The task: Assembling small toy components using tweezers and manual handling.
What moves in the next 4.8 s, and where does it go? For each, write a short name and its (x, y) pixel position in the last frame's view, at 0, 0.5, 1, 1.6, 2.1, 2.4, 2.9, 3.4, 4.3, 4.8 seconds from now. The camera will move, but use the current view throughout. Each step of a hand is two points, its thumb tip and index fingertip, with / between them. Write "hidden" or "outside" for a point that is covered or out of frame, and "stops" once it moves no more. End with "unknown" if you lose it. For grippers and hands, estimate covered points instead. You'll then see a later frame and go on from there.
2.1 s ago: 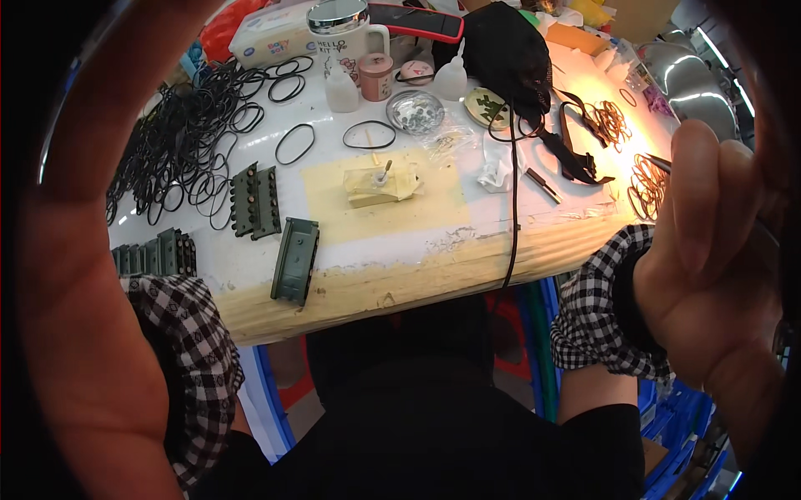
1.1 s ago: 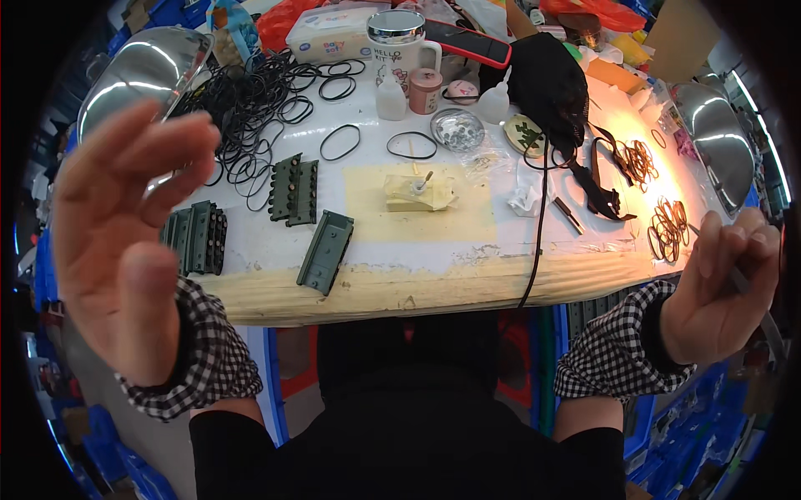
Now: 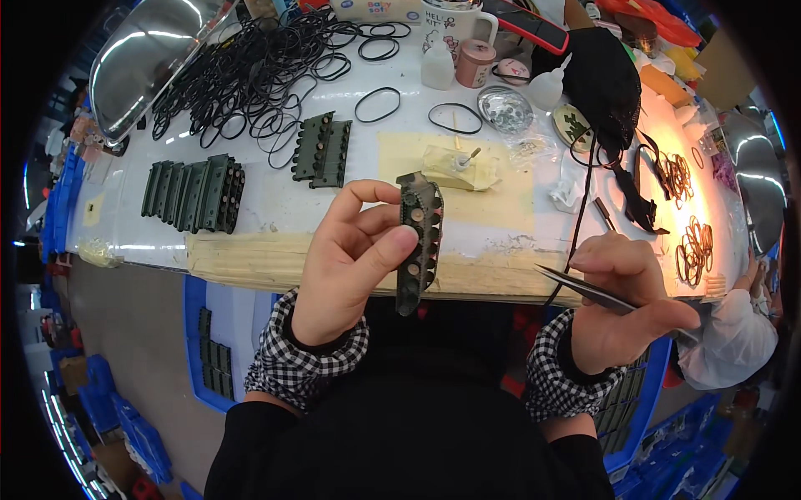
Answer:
metal tweezers: (613, 302) (522, 291) (522, 292) (505, 288) (503, 292) (511, 286) (508, 280) (505, 288) (537, 255) (527, 265)
green toy tank hull: (418, 244) (448, 252) (447, 255) (445, 255) (436, 248) (436, 255) (429, 248) (429, 247) (442, 247) (466, 250)
left hand: (404, 226)/(406, 193) (453, 258)/(432, 198) (452, 258)/(431, 202) (449, 249)/(430, 199) (445, 250)/(420, 194) (443, 252)/(422, 200) (440, 250)/(415, 191) (439, 246)/(414, 186) (415, 214)/(461, 207) (430, 242)/(457, 230)
right hand: (684, 332)/(574, 260) (476, 279)/(494, 249) (475, 269)/(489, 248) (464, 257)/(475, 240) (460, 258)/(472, 245) (465, 257)/(473, 242) (461, 255)/(472, 239) (456, 254)/(461, 237) (505, 245)/(506, 224) (470, 250)/(500, 256)

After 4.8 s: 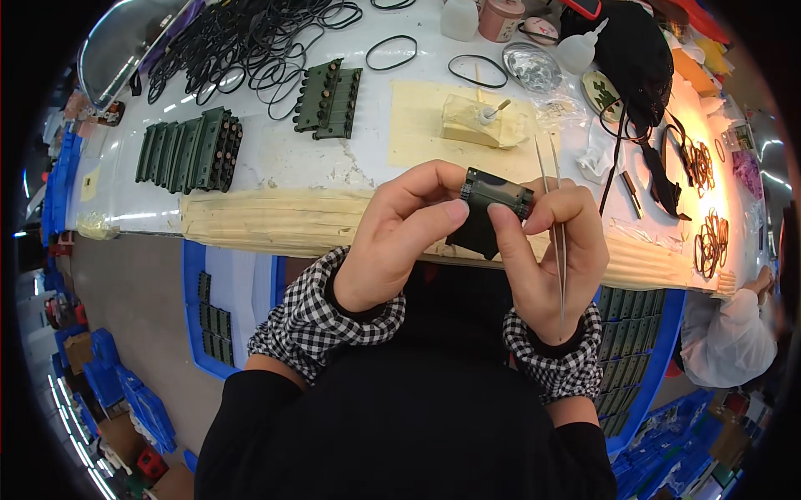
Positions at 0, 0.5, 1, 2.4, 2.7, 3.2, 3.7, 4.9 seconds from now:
metal tweezers: (558, 235) (536, 247) (587, 206) (575, 204) (572, 206) (536, 212) (534, 213) (525, 214)
green toy tank hull: (489, 212) (477, 216) (479, 176) (443, 171) (432, 183) (408, 150) (423, 162) (423, 192)
left hand: (448, 201)/(479, 190) (441, 195)/(472, 198) (448, 212)/(447, 178) (414, 189)/(417, 160) (412, 198)/(413, 174) (408, 159)/(425, 134) (423, 178)/(446, 157) (446, 203)/(441, 179)
right hand: (494, 213)/(529, 222) (479, 223)/(515, 244) (539, 179)/(571, 188) (525, 176)/(538, 185) (515, 186)/(529, 191) (466, 187)/(502, 189) (472, 175)/(501, 192) (462, 187)/(492, 194)

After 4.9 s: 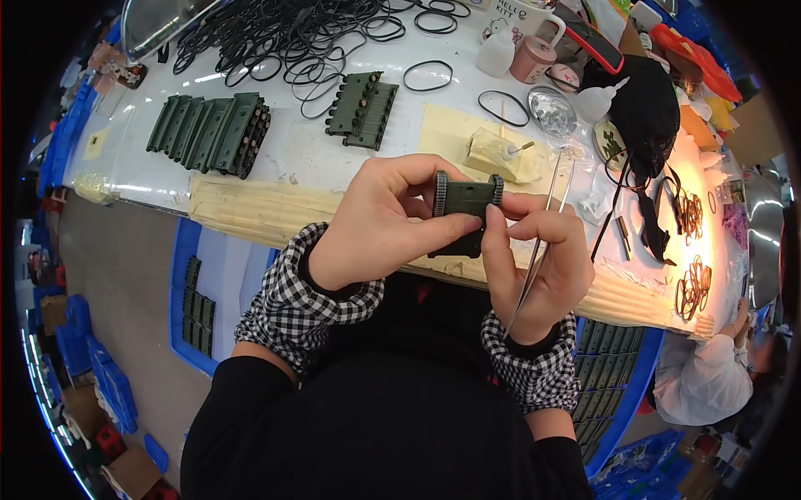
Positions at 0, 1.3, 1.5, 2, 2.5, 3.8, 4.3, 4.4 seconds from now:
metal tweezers: (539, 245) (568, 272) (590, 267) (552, 252) (556, 267) hidden hidden hidden
green toy tank hull: (464, 212) (449, 224) (366, 174) (293, 193) (176, 123) (190, 113) stops
green toy tank hull: (352, 104) (352, 104) (352, 104) (352, 104) (352, 104) (308, 67) (266, 92) (258, 104)
left hand: (469, 225)/(467, 203) (449, 244)/(452, 219) (357, 211)/(377, 197) (309, 236)/(292, 202) (180, 135)/(168, 124) (298, 72)/(289, 57) (234, 90)/(271, 69) (229, 98)/(265, 78)
right hand: (486, 213)/(514, 223) (527, 236)/(551, 229) (552, 246)/(571, 237) (518, 237)/(527, 231) (523, 247)/(533, 242) (710, 300)/(699, 295) (707, 284)/(708, 287) (706, 278)/(706, 281)

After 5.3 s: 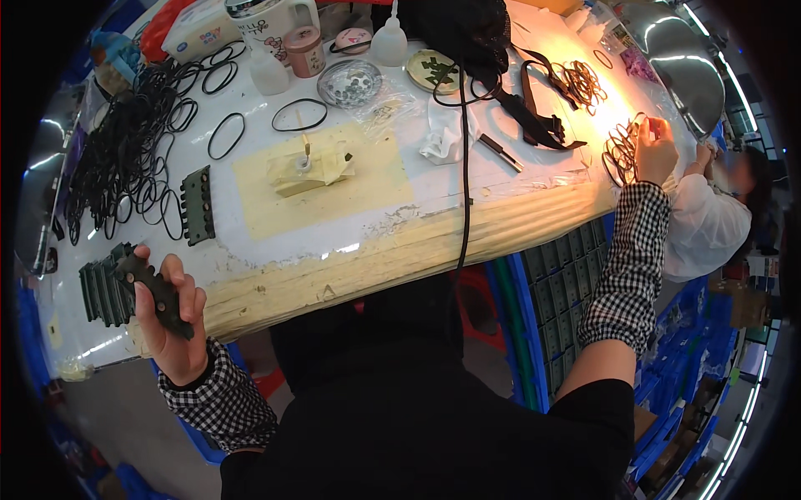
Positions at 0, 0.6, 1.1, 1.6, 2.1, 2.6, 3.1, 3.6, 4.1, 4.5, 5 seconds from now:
metal tweezers: hidden (443, 234) (439, 217) (433, 223) (437, 219) (448, 259) (446, 226) (414, 255) (426, 229) (427, 220) (414, 223)
green toy tank hull: (155, 294) (296, 273) (275, 270) (283, 274) (281, 279) (273, 278) (281, 284) (294, 279) (274, 275) (275, 277) (283, 277)
black rubber track loop: hidden (357, 247) (343, 241) (345, 252) (339, 253) (341, 279) (349, 253) (346, 269) (337, 262) (342, 261) (344, 284)
left hand: (139, 289)/(152, 242) (316, 266)/(312, 216) (289, 251)/(291, 219) (301, 255)/(303, 225) (315, 273)/(309, 242) (307, 275)/(307, 248) (304, 278)/(304, 246) (309, 266)/(315, 239) (290, 251)/(289, 227) (288, 249)/(290, 228) (297, 247)/(303, 231)
right hand: (644, 122)/(647, 121) (385, 217)/(385, 206) (371, 225)/(371, 223) (367, 239)/(357, 226) (365, 240)/(347, 213) (373, 256)/(350, 212) (378, 222)/(371, 215) (351, 255)/(329, 232) (360, 242)/(358, 247) (368, 220)/(349, 236) (355, 224)/(340, 248)

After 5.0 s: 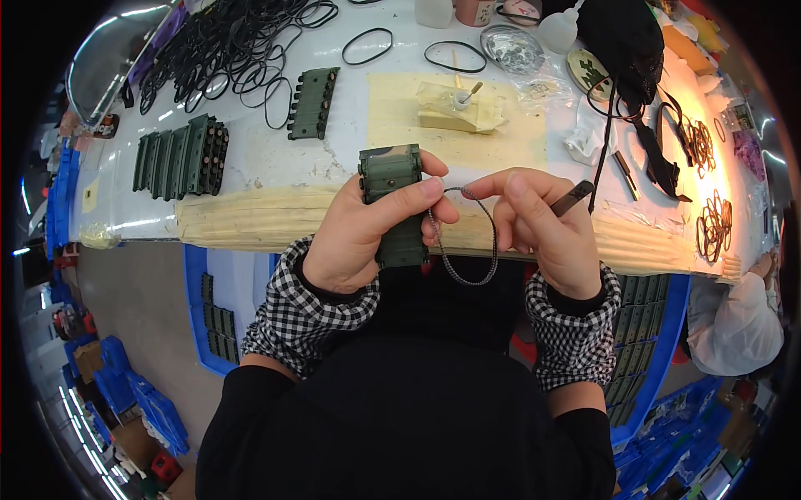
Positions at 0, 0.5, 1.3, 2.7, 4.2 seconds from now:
metal tweezers: (561, 205) (563, 197) (535, 239) (533, 221) (517, 245)
green toy tank hull: (393, 205) (395, 207) (410, 203) (443, 203) (435, 209)
black rubber track loop: (464, 236) (474, 224) (467, 232) (464, 224) (441, 196)
left hand: (430, 179)/(436, 167) (429, 180)/(433, 168) (464, 236)/(458, 197) (450, 199)/(458, 174) (428, 181)/(451, 163)
right hand: (505, 181)/(473, 198) (507, 174)/(501, 202) (485, 208)/(481, 186) (480, 189)/(491, 191) (472, 204)/(469, 183)

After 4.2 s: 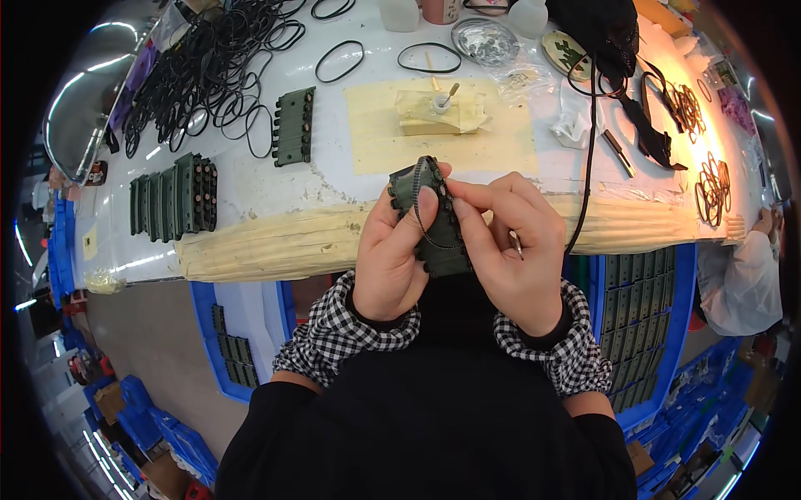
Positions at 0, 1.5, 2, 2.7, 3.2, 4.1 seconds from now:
metal tweezers: (516, 244) (527, 259) (508, 281) (460, 326) (457, 331) (452, 338)
green toy tank hull: (429, 217) (430, 217) (424, 216) (407, 230) stops
black rubber track loop: (433, 205) (458, 224) (453, 223) (427, 241) (422, 243) (414, 244)
left hand: (418, 191)/(439, 169) (450, 221)/(455, 189) (437, 213)/(453, 185) (409, 226)/(439, 218) (400, 218)/(438, 222) (403, 216)/(432, 221)
right hand: (465, 208)/(459, 188) (460, 239)/(475, 250) (449, 245)/(465, 248) (428, 262)/(439, 261) (418, 263)/(435, 262) (414, 269)/(430, 265)

